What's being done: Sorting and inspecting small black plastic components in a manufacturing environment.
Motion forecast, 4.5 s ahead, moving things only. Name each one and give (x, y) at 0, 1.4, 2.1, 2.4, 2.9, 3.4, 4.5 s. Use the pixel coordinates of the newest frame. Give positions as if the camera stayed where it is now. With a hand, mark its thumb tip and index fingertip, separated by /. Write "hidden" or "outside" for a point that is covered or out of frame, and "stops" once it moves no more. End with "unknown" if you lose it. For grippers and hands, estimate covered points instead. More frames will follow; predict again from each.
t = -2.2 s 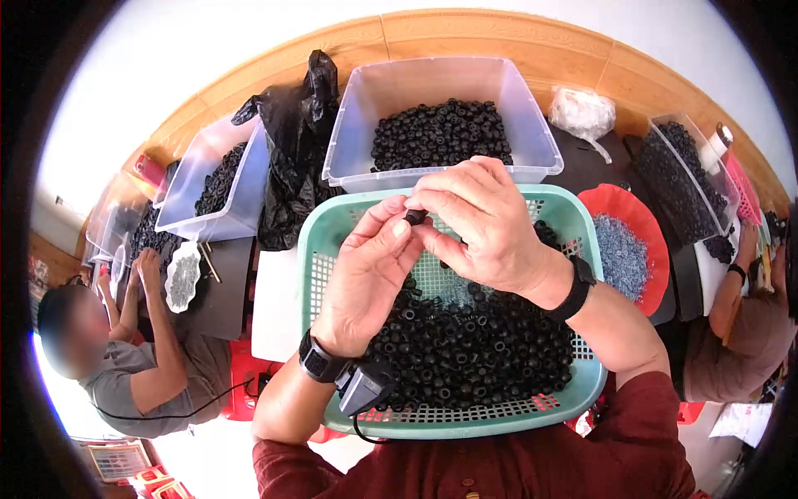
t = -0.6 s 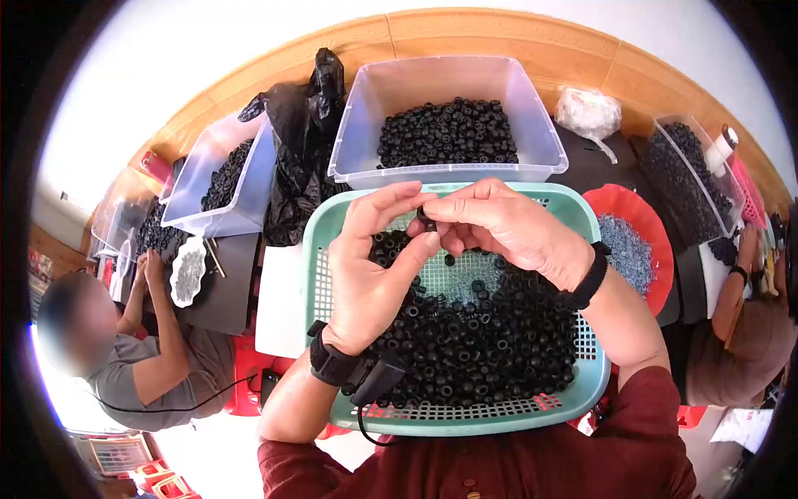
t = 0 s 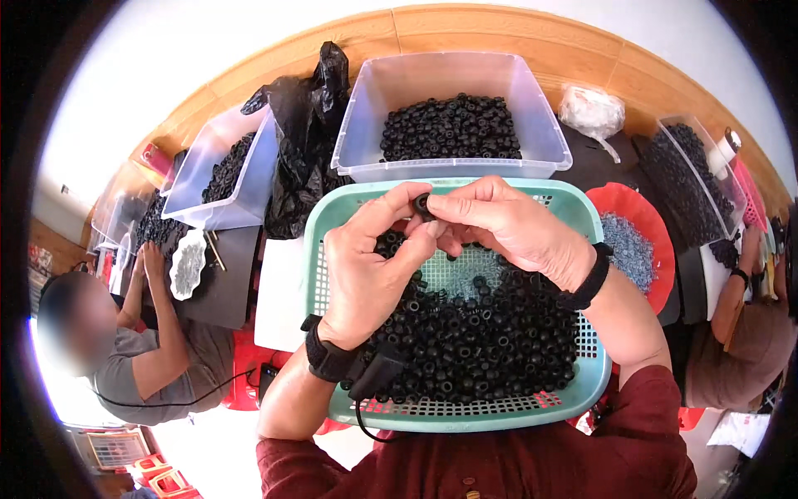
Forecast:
round black plastic cord lock: (424, 205) (412, 202) (427, 219) (430, 216) (430, 217) (431, 212) (421, 220)
left hand: (430, 232)/(425, 193) (420, 219)/(423, 193) (393, 217)/(427, 211) (404, 214)/(436, 213) (408, 214)/(441, 219) (408, 214)/(441, 221) (402, 210)/(420, 206)
right hand: (436, 200)/(418, 231) (442, 185)/(433, 225) (430, 237)/(411, 201) (432, 232)/(412, 204) (436, 233)/(421, 199) (432, 235)/(424, 196) (420, 241)/(416, 199)

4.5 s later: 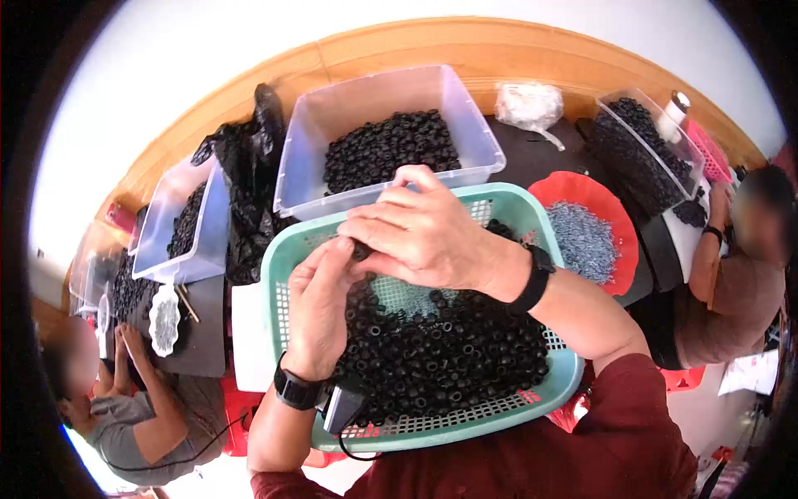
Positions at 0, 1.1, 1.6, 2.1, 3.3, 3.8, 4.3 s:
round black plastic cord lock: (360, 249) (387, 260) (430, 193) hidden hidden hidden hidden
small metal spring: hidden hidden hidden hidden (393, 228) (363, 234) (360, 242)
left hand: (341, 243)/(358, 236) (376, 266)/(387, 254) (330, 229)/(352, 216) (342, 234)/(355, 221) (337, 243)/(341, 220) (339, 239)/(350, 223) (338, 238)/(349, 227)
right hand: (363, 270)/(351, 230) (378, 286)/(409, 251) (377, 213)/(426, 193) (405, 273)/(407, 263) (379, 242)/(381, 237) (376, 226)/(367, 212) (375, 232)/(370, 203)

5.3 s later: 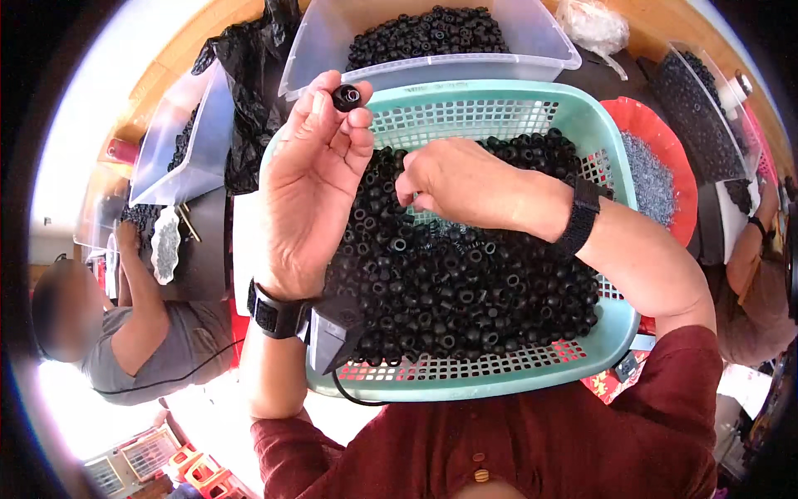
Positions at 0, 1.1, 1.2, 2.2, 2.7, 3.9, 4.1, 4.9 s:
round black plastic cord lock: (347, 97) (369, 112) (374, 114) (385, 116) (382, 116) (389, 118) stops
left hand: (306, 104)/(333, 77) (346, 119)/(358, 92) (352, 120)/(364, 94) (363, 124)/(375, 99) (372, 123)/(373, 95) (374, 126)/(380, 103) (373, 122)/(390, 109) (379, 128)/(400, 119)
right hand: (418, 200)/(415, 196) (396, 87)/(382, 93) (397, 84)/(383, 87) (403, 95)/(380, 81) (416, 111)/(391, 95) (396, 133)/(379, 99) (393, 145)/(374, 104) (398, 144)/(382, 96)

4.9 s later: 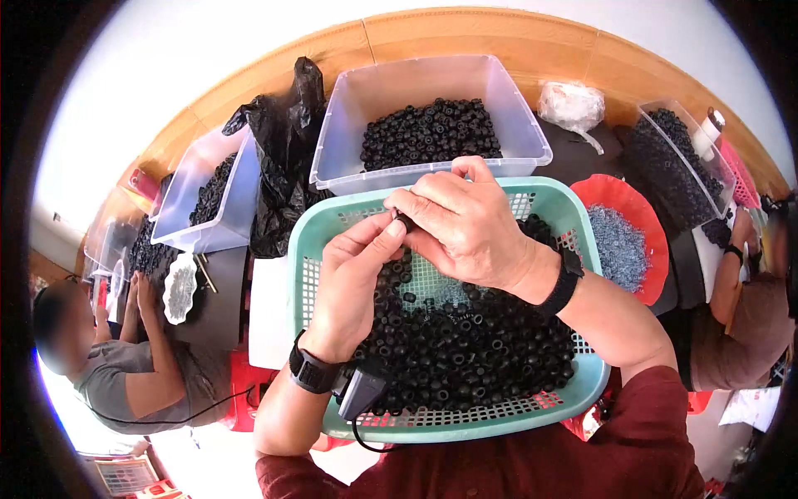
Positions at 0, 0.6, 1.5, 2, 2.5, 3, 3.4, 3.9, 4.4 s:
left hand: (394, 225)/(409, 217) (401, 233)/(411, 227) (387, 218)/(412, 210) (389, 233)/(407, 217) (396, 235)/(414, 221) (386, 224)/(410, 214) (396, 226)/(403, 235) (388, 220)/(403, 221) (381, 214)/(402, 206)

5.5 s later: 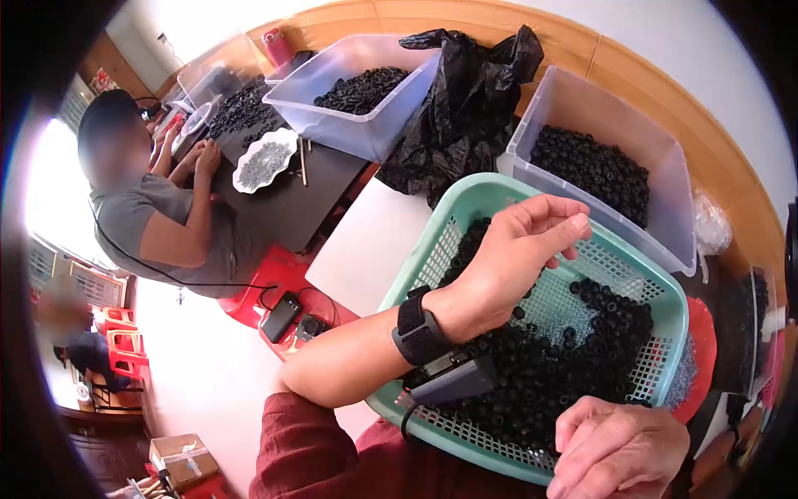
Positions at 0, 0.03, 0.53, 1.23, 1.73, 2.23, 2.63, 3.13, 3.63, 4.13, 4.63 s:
left hand: (582, 219)/(587, 215) (581, 220)/(586, 215) (556, 192)/(563, 200) (585, 241)/(595, 239) (533, 207)/(544, 216) (557, 196)/(577, 176) (601, 281)/(599, 235) (591, 234)/(594, 203) (548, 273)/(583, 236) (571, 251)/(573, 238) (569, 248)/(570, 236)
right hand: outside outside (598, 264)/(602, 258) (630, 220)/(554, 251) (602, 257)/(546, 283) (554, 293)/(555, 239) (631, 368)/(556, 328) (612, 241)/(588, 203) (557, 316)/(553, 301) (562, 290)/(557, 282) (551, 320)/(545, 306)

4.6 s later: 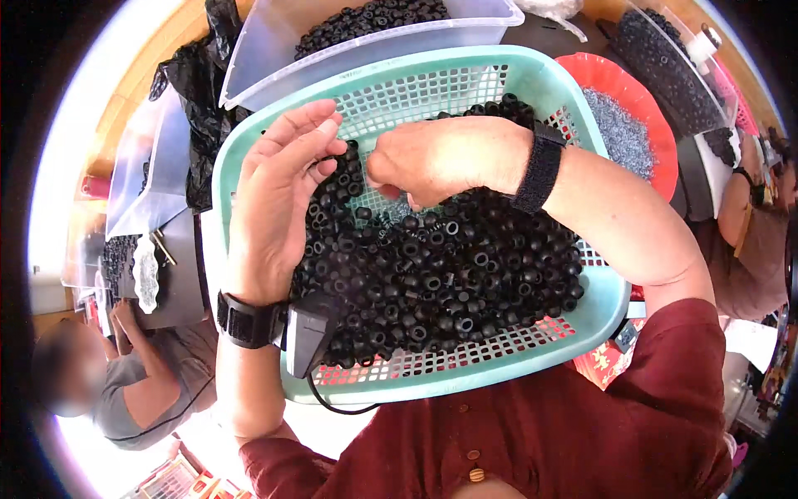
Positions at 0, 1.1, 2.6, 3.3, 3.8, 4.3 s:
round black plastic cord lock: hidden hidden hidden hidden (354, 165) (314, 120)
small metal spring: hidden hidden (344, 116) hidden hidden (313, 104)
left hand: (326, 122)/(336, 108) (346, 131)/(362, 123) (339, 122)/(354, 133) (368, 149)/(365, 143) (354, 172)/(349, 155) (301, 134)/(311, 99)
right hand: (415, 193)/(398, 185) (339, 119)/(344, 118) (338, 103)/(357, 105) (332, 92)/(338, 84) (328, 97)/(333, 89) (323, 93)/(337, 87)

